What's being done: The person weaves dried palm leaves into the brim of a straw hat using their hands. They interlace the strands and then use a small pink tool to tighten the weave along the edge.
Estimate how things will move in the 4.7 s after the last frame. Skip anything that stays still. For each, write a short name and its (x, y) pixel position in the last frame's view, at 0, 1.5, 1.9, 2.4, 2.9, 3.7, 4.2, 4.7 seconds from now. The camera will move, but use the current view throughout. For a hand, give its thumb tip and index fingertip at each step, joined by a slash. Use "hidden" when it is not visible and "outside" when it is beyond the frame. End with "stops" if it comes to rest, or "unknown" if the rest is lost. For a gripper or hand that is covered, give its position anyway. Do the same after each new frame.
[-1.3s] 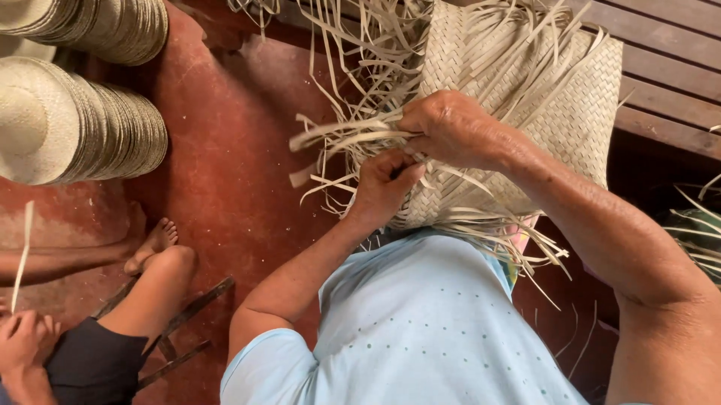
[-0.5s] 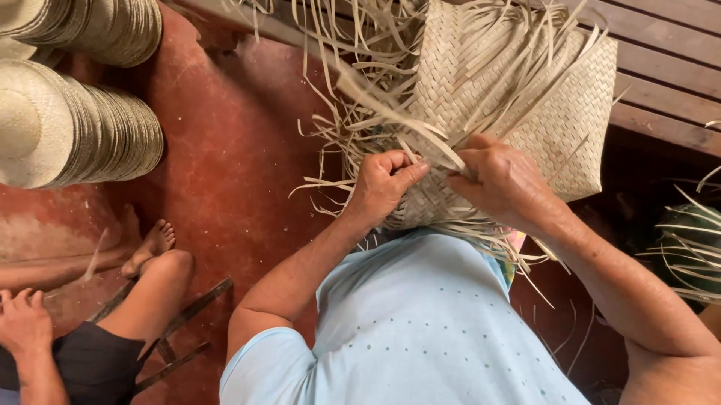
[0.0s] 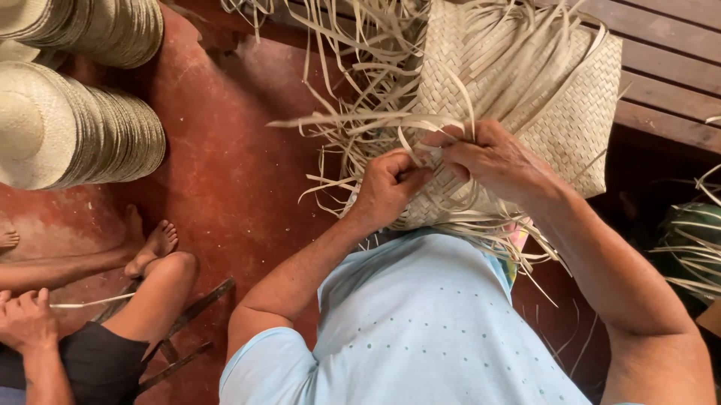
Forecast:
left hand: (430, 172)/(417, 181) (316, 88)/(321, 109) (423, 154)/(410, 170) (426, 155)/(406, 186) (417, 157)/(407, 183) (431, 177)/(426, 171) (432, 181)/(428, 171) (428, 160)/(414, 178)
right hand: (450, 157)/(447, 178) (459, 209)/(449, 196) (441, 219)/(438, 205) (450, 195)/(447, 166) (447, 213)/(427, 191) (434, 183)/(439, 170) (463, 176)/(464, 189) (430, 138)/(438, 139)

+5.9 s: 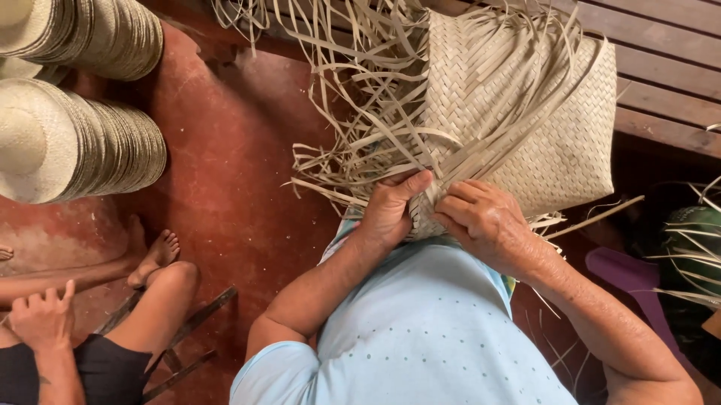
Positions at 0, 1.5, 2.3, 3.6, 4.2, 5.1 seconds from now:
partly woven straw hat: (514, 119) (514, 105) (514, 108) (515, 112) (519, 102) (511, 121)
left hand: (428, 170)/(429, 162) (428, 181)/(413, 167) (422, 174)/(407, 161) (430, 175)/(414, 169) (433, 172)/(416, 176) (388, 165)/(388, 190)
right hand: (432, 216)/(446, 219) (418, 157)/(405, 159) (424, 155)/(416, 158) (419, 152)/(404, 158) (435, 143)/(435, 146) (346, 277)/(327, 273)

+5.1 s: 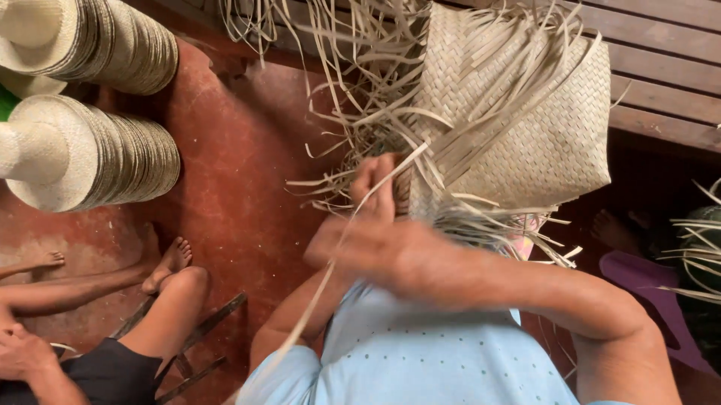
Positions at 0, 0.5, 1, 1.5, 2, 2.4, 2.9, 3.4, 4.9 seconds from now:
left hand: (392, 161)/(392, 187) (416, 155)/(409, 157) (419, 170)/(419, 172) (418, 172)/(419, 167) (421, 170)/(424, 172) (431, 173)/(423, 171) (421, 168)/(419, 176) (418, 164)/(423, 165) (420, 156)/(418, 169)
right hand: (353, 266)/(334, 262) (427, 201)/(431, 190) (440, 210)/(432, 211) (436, 180)/(431, 185) (415, 145)/(425, 154) (467, 147)/(477, 167) (500, 71)/(506, 76) (428, 202)/(430, 197) (424, 153)/(428, 153)

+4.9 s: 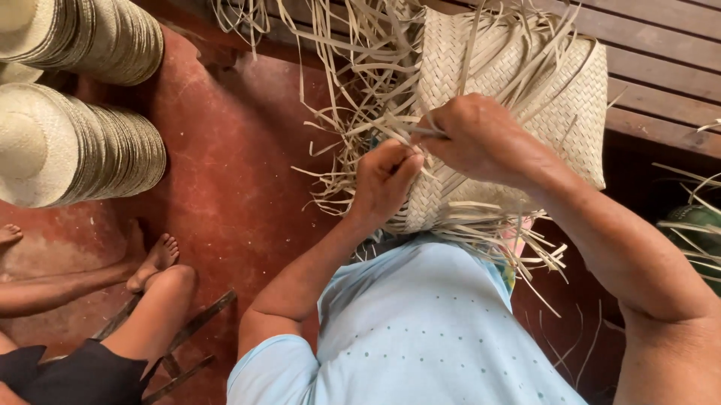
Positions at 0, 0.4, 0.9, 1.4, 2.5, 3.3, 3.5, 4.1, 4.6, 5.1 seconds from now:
partly woven straw hat: (516, 110) (513, 108) (523, 111) (505, 121) (501, 117) (507, 115) (508, 115) (509, 105) (507, 115) (507, 115)
left hand: (419, 156)/(417, 169) (419, 156)/(425, 153) (421, 160)/(417, 170) (427, 157)/(406, 176) (417, 153)/(431, 163) (422, 163)/(419, 166) (426, 165)/(418, 157) (433, 157)/(418, 154) (417, 137)/(416, 158) (427, 235)/(423, 222)
right hand: (423, 153)/(428, 153) (420, 155)/(436, 153) (438, 150)/(442, 151) (632, 98)/(658, 113) (460, 207)/(460, 206) (436, 159)/(427, 149) (430, 154)/(421, 146) (436, 150)/(430, 152) (380, 217)/(373, 215) (440, 159)/(435, 153)

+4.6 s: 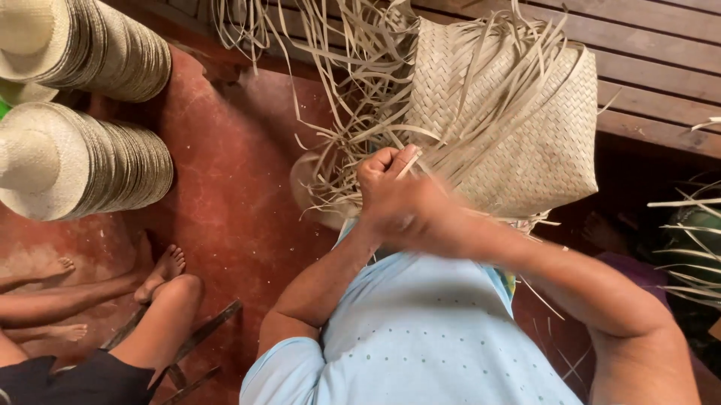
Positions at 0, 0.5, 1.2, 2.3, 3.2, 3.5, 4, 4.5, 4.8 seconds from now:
partly woven straw hat: (500, 121) (500, 121) (500, 121) (501, 114) (502, 113) (502, 115) (501, 115) (508, 114) (518, 106)
left hand: (415, 144)/(414, 164) (425, 238)/(421, 225) (415, 146)/(406, 153) (413, 165)/(419, 160) (422, 166)/(417, 169) (425, 166)/(422, 169) (422, 161)/(422, 167) (419, 167)/(410, 176) (416, 159)/(402, 182)
right hand: (379, 221)/(371, 219) (437, 165)/(432, 158) (438, 196)/(445, 198) (432, 190)/(430, 186) (464, 179)/(463, 163) (424, 169)/(416, 147) (434, 179)/(425, 178) (399, 127)/(397, 136) (417, 102)/(399, 106)

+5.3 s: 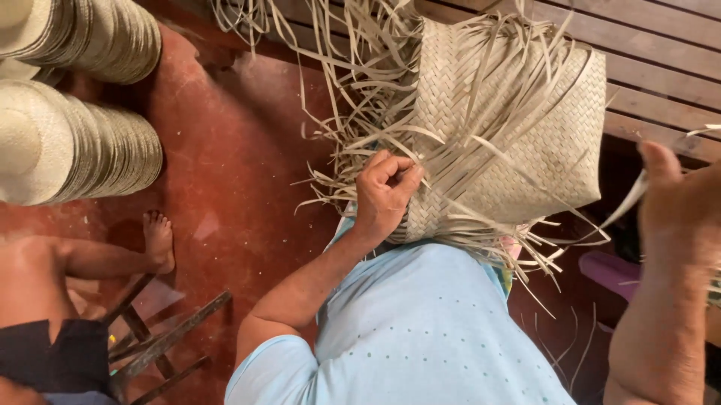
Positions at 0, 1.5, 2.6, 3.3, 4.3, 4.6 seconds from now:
partly woven straw hat: (505, 126) (505, 124) (506, 122) (507, 115) (509, 112) (510, 106)
left hand: (418, 170)/(412, 180) (421, 157)/(419, 170) (416, 166)/(416, 161) (415, 173)/(420, 172) stops

